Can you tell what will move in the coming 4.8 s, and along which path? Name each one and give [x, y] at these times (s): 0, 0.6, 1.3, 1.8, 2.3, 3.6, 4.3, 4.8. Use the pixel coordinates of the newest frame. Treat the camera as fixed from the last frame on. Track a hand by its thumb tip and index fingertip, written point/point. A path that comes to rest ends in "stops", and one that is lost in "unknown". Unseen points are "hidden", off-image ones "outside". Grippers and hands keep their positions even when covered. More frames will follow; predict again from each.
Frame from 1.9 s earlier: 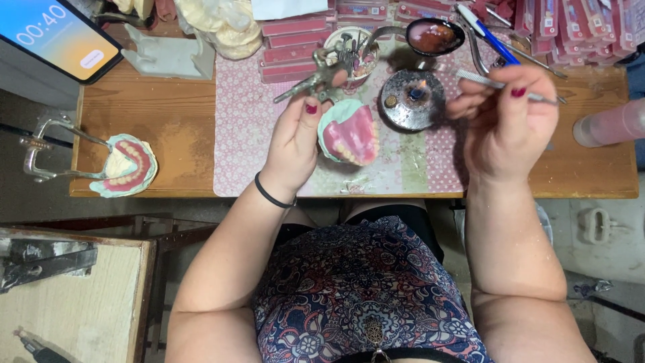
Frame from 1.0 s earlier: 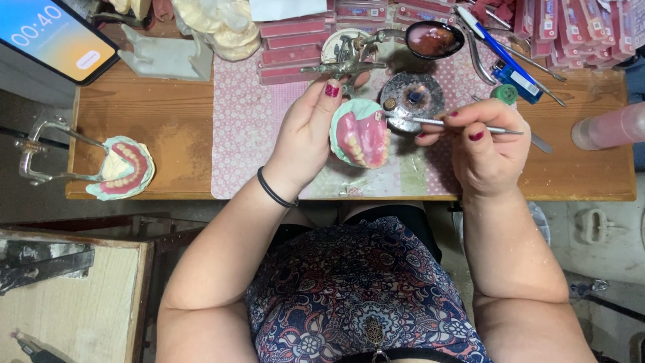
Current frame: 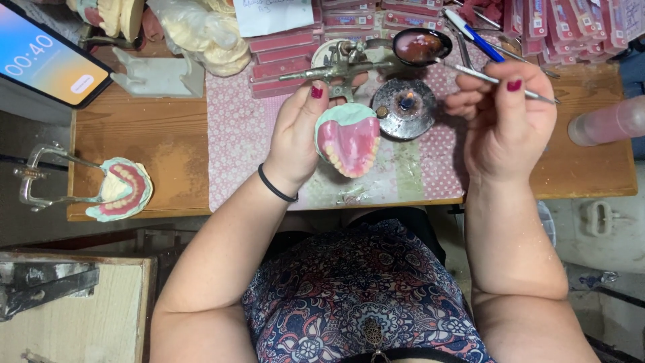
upper wax denture on cast with metal articulator arm: [348, 130] [347, 134] [345, 134] [337, 123] [327, 146] [331, 152] stops
metal wax spatula: [499, 82] [448, 139] [435, 145] [493, 95] [466, 96] [417, 134] [405, 137] [398, 134]
left hand: [320, 85]/[335, 114] [320, 90]/[337, 109] [322, 91]/[327, 120] [306, 82]/[330, 104] [303, 98]/[334, 102] [319, 100]/[340, 95] stops
right hand: [508, 75]/[490, 72] [464, 143]/[447, 132] [447, 153]/[432, 143] [505, 84]/[486, 88] [483, 81]/[463, 88] [444, 122]/[420, 128] [429, 121]/[411, 129] [423, 117]/[404, 125]

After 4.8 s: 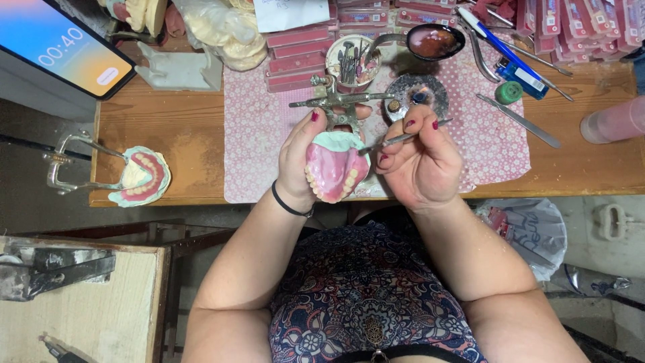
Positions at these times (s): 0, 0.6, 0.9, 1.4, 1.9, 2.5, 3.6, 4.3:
metal wax spatula: [405, 137] [415, 139] [411, 139] [414, 135] [426, 138] [407, 138] stops
left hand: [331, 104]/[351, 102] [326, 104]/[346, 99] [328, 100]/[353, 97] [326, 99]/[351, 98] [328, 97]/[350, 95] [318, 106]/[345, 105] [313, 103]/[338, 101] [311, 105]/[338, 103]
right hand: [430, 121]/[411, 129] [445, 127]/[425, 131] [441, 127]/[422, 130] [445, 123]/[421, 128] [454, 127]/[426, 137] [433, 119]/[415, 128] stops

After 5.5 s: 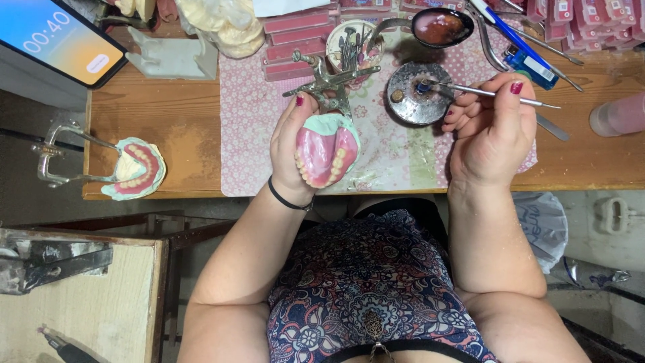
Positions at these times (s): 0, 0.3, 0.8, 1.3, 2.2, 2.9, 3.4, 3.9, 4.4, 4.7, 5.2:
metal wax spatula: [489, 94] [490, 95] [437, 130] [402, 133] [406, 140] [422, 129] [431, 137] [435, 131] [424, 118] [399, 132] [397, 137]
left hand: [308, 99]/[311, 118] [308, 97]/[321, 102] [302, 101]/[319, 104] [309, 96]/[325, 101] [312, 95]/[314, 120] [314, 100]/[322, 113] [317, 85]/[329, 112] [314, 85]/[322, 113] [313, 95]/[325, 113] [308, 91]/[330, 96] [303, 97]/[325, 99]
right hand: [515, 80]/[489, 91] [516, 82]/[489, 91] [470, 119]/[446, 124] [429, 118]/[410, 124] [435, 122]/[416, 131] [458, 114]/[431, 121] [468, 120]/[438, 130] [468, 118]/[437, 126] [458, 103]/[433, 108] [431, 107]/[412, 116] [425, 112]/[410, 121]

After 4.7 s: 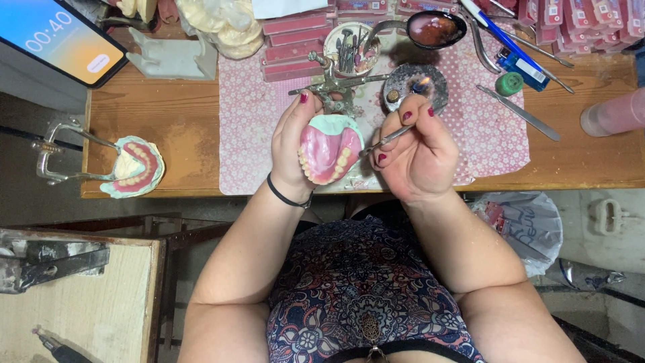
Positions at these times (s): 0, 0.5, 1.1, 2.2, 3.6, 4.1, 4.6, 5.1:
upper wax denture on cast with metal articulator arm: [331, 139] [329, 137] [333, 118] [364, 105] [362, 104] [369, 111] stops
metal wax spatula: [397, 133] [395, 138] [476, 91] [505, 50] [504, 52] [480, 80] [446, 109] [457, 98]
left hand: [308, 92]/[329, 98] [303, 99]/[324, 101] [308, 92]/[320, 66] [358, 56]/[374, 79] [356, 53]/[380, 56] [362, 63]/[387, 81] [364, 61]/[390, 69] [365, 63]/[391, 68]
right hand: [428, 109]/[410, 117] [423, 114]/[408, 122] [500, 78]/[469, 81] [523, 39]/[506, 43] [522, 42]/[506, 45] [498, 74]/[479, 78] [460, 107]/[445, 107] [472, 94]/[458, 97]

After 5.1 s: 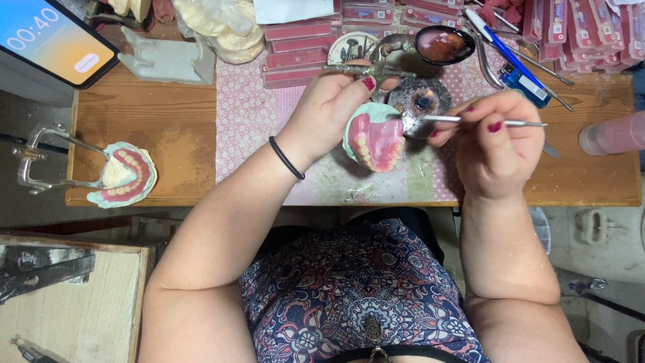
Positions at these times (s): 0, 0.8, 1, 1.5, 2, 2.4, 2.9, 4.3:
metal wax spatula: [467, 120] [473, 119] [448, 130] [454, 129] [511, 99] [512, 77] [441, 144] [513, 79]
left hand: [373, 79]/[399, 84] [363, 82]/[397, 90] [365, 81]/[394, 89] [365, 80]/[396, 87] [365, 79]/[384, 96] [365, 79]/[380, 92] [362, 83]/[370, 87] [355, 93]/[368, 71]
right hand: [482, 117]/[468, 118] [494, 118]/[473, 117] [466, 134]/[449, 128] [471, 131]/[457, 126] [518, 92]/[502, 90] [525, 68]/[513, 69] [452, 147]/[435, 141] [532, 73]/[516, 71]

